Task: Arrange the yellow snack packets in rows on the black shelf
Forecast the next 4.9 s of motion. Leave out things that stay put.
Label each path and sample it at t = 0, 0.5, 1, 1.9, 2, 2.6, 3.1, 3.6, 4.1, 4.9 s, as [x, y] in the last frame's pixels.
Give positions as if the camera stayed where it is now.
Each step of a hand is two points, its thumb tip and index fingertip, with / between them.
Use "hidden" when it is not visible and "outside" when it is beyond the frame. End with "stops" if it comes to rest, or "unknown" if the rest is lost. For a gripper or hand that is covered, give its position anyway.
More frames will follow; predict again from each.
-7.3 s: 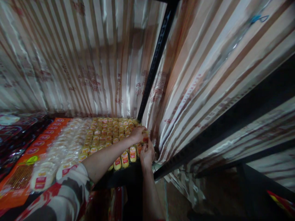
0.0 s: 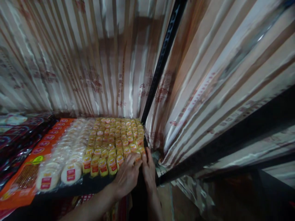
left hand: [136, 166]/[144, 161] [131, 175]/[137, 171] [131, 178]/[136, 173] [130, 179]/[134, 176] [130, 181]/[133, 178] [122, 184]/[129, 180] [121, 185]/[128, 181] [121, 187]/[128, 183] [117, 190]/[127, 184] [121, 196]/[127, 192]
right hand: [145, 154]/[147, 148] [143, 156]/[146, 150] [146, 151]/[148, 145] [145, 147]/[147, 141] [145, 148]/[147, 141] [142, 156]/[144, 150] [142, 153]/[147, 147] [142, 153]/[144, 146] [136, 159]/[137, 158] [140, 159]/[141, 154]

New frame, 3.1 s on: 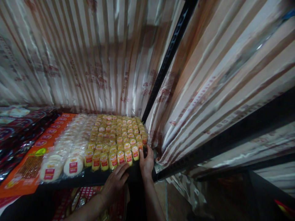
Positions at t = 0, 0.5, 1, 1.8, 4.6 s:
left hand: [121, 179]/[128, 176] [121, 181]/[128, 178] [117, 184]/[126, 179] [121, 189]/[127, 185] unknown
right hand: [142, 150]/[147, 145] [143, 150]/[144, 144] [137, 156]/[138, 154] [140, 155]/[142, 151] unknown

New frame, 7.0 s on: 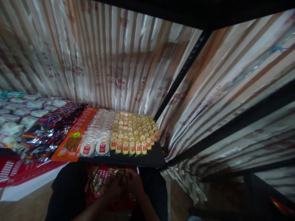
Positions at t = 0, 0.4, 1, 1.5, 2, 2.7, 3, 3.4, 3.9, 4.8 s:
yellow snack packet with red label: [124, 180] [132, 177] [141, 170] [149, 158] [157, 154] [160, 144] [161, 141] [161, 140] [160, 139] [159, 138]
left hand: [126, 187]/[128, 176] [135, 181]/[134, 181] [142, 173]/[141, 171] [149, 161]/[149, 161] [153, 155]/[156, 154] [153, 140]/[156, 140] [155, 133]/[158, 134] [158, 131]/[161, 132] [160, 131]/[160, 132] [158, 131]/[157, 131]
right hand: [129, 173]/[125, 176] [136, 170]/[133, 173] [146, 165]/[143, 162] [149, 166]/[151, 157] [156, 159]/[161, 153] [160, 147]/[164, 143] [160, 145]/[164, 141] [160, 144]/[164, 140] [160, 143]/[164, 139] [159, 141]/[159, 139]

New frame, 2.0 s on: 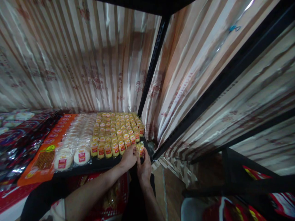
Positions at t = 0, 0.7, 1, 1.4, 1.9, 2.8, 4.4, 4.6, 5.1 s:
yellow snack packet with red label: [141, 149] [144, 138] [144, 135] [145, 134] [144, 133] [143, 131] stops
left hand: [136, 152]/[139, 150] [135, 136]/[138, 135] [137, 128]/[140, 129] [141, 126]/[144, 126] [143, 126]/[144, 127] [142, 125]/[141, 126] [141, 123]/[141, 125] [140, 123]/[140, 125] [139, 124]/[143, 124]
right hand: [139, 155]/[145, 148] [143, 142]/[147, 137] [144, 140]/[148, 135] [143, 138]/[148, 134] [143, 137]/[147, 133] [143, 136]/[144, 133] [142, 137]/[144, 131] stops

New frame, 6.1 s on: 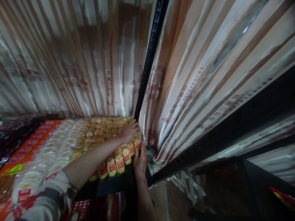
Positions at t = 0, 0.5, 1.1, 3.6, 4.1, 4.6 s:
yellow snack packet with red label: hidden hidden hidden hidden [90, 205] [101, 210]
left hand: [132, 135]/[140, 129] [126, 184]/[143, 174] outside unknown
right hand: [138, 149]/[142, 142] [137, 152]/[139, 143] [119, 193]/[118, 184] unknown

